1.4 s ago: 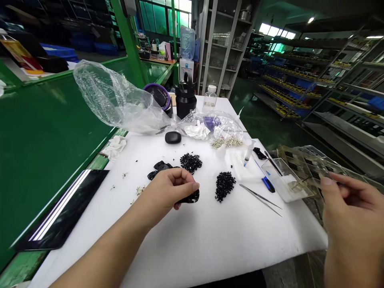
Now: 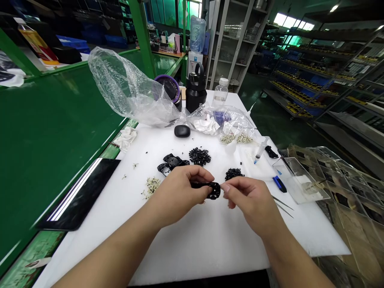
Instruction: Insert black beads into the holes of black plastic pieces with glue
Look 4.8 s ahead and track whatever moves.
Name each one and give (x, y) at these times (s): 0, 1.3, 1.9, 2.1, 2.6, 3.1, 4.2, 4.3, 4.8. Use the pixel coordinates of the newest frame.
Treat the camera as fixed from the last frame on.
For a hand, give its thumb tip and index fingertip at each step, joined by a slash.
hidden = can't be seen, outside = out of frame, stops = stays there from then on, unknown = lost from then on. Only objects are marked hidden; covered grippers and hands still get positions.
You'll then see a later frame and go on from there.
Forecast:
black plastic piece with holes: (207, 190) (194, 239) (198, 230) (198, 230) (201, 256) (195, 273) (195, 274) (194, 277) (193, 285)
tiny pale pin: hidden hidden hidden (148, 209) (144, 282) (163, 273) (168, 264) (166, 266) hidden
left hand: (212, 187)/(214, 182) (156, 202)/(160, 197) (150, 192)/(153, 195) (152, 204)/(157, 210) (137, 272)/(149, 270) (154, 271)/(170, 263) (163, 264)/(173, 268) (164, 266)/(170, 270) (172, 266)/(165, 264)
right hand: (223, 185)/(222, 194) (199, 249)/(192, 225) (204, 244)/(196, 216) (204, 245)/(200, 215) (208, 284)/(204, 232) outside/(196, 254) outside/(193, 258) outside/(194, 263) outside/(190, 285)

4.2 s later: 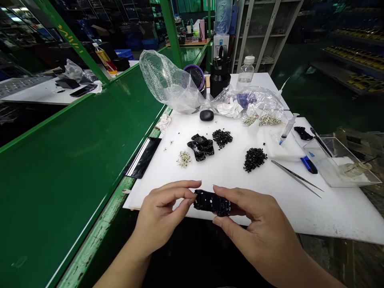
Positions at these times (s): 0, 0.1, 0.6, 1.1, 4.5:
left hand: (191, 197)/(197, 199) (192, 197)/(195, 199) (197, 196)/(192, 195) (198, 195)/(194, 193) (133, 268)/(134, 274)
right hand: (219, 218)/(210, 187) (220, 219)/(210, 189) (224, 221)/(207, 198) (223, 223)/(205, 200) (189, 259)/(184, 262)

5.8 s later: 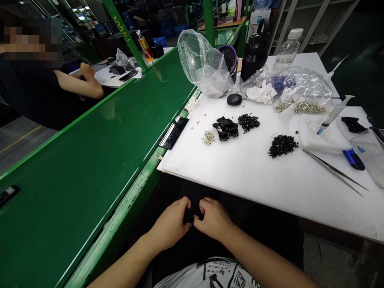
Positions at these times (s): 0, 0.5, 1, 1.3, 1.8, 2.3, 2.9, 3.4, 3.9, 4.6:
left hand: (185, 224)/(190, 211) (185, 225)/(191, 212) (186, 225)/(191, 213) (190, 226)/(191, 212) (187, 213)/(189, 208) (187, 211)/(186, 208) (191, 196)/(188, 203) unknown
right hand: (200, 216)/(204, 215) (202, 215)/(205, 215) (203, 215)/(206, 215) (204, 216)/(207, 215) (203, 213)/(207, 214) (203, 214)/(207, 214) (219, 233)/(218, 230) unknown

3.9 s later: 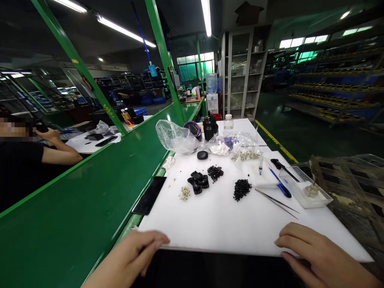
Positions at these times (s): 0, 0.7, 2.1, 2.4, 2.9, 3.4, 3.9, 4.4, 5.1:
black plastic piece with holes: hidden hidden (215, 191) (212, 188) (212, 188) (212, 199) (214, 202) (218, 204) (220, 206)
glue syringe with blue tip: (261, 163) (261, 163) (261, 163) (261, 163) (261, 163) (261, 163) (261, 163) (236, 167) (229, 175)
left hand: (162, 245)/(166, 249) (191, 190)/(186, 171) (215, 184)/(212, 181) (214, 183)/(212, 178) (214, 184)/(210, 184) (213, 191)/(217, 190) (218, 192)/(220, 192) (220, 194)/(224, 192) (219, 196)/(222, 197)
right hand: (280, 255)/(278, 250) (250, 216)/(250, 217) (227, 168)/(226, 172) (242, 162)/(245, 158) (237, 162)/(245, 151) (267, 161)/(271, 158) (260, 163)/(268, 153) (252, 150)/(237, 174) (232, 161)/(230, 182)

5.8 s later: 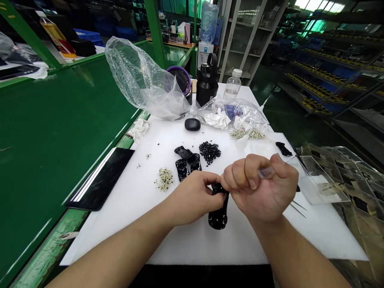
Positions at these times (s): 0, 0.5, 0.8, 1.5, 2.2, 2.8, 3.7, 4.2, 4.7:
black plastic piece with holes: hidden hidden hidden hidden hidden hidden (209, 163) (230, 196) (230, 199)
glue syringe with blue tip: (259, 174) (275, 172) (268, 174) (263, 179) (254, 180) (357, 136) (307, 149) (295, 168) (282, 170)
left hand: (225, 199)/(228, 200) (224, 194)/(230, 189) (223, 194)/(231, 189) (224, 196)/(232, 191) (224, 192)/(226, 191) (194, 157)/(190, 143) (230, 169)/(212, 158) (242, 193)/(236, 187) (241, 196)/(234, 190)
right hand: (284, 147)/(260, 188) (333, 149)/(273, 184) (312, 148)/(266, 189) (298, 151)/(264, 193) (290, 159)/(254, 194) (350, 131)/(339, 139) (332, 138)/(301, 159) (321, 143)/(297, 184) (299, 146)/(284, 183)

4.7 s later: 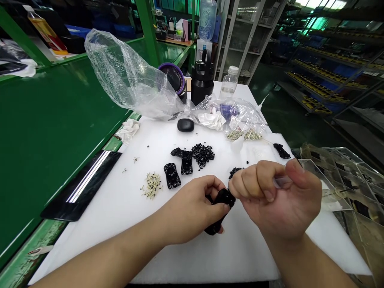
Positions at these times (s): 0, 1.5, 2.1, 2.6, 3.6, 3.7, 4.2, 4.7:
black plastic piece with holes: (208, 210) (208, 210) (208, 210) (208, 210) (216, 216) (221, 217) (221, 189) (211, 184)
black plastic piece with holes: (220, 210) (215, 204) (215, 205) (195, 202) hidden hidden (185, 211) (185, 211)
glue syringe with blue tip: (275, 184) (274, 182) (271, 186) (299, 148) (282, 154) (282, 154) (282, 154) (242, 136)
left hand: (232, 208)/(225, 200) (228, 198)/(222, 191) (228, 201)/(222, 194) (205, 195)/(199, 198) (220, 231)/(227, 211) (225, 234)/(224, 209) (231, 198)/(220, 193) (226, 180)/(217, 181)
right hand: (295, 156)/(277, 199) (313, 150)/(276, 199) (295, 157)/(275, 202) (326, 135)/(290, 149) (242, 206)/(236, 209) (244, 209)/(240, 210) (292, 173)/(285, 165) (239, 139)/(238, 132)

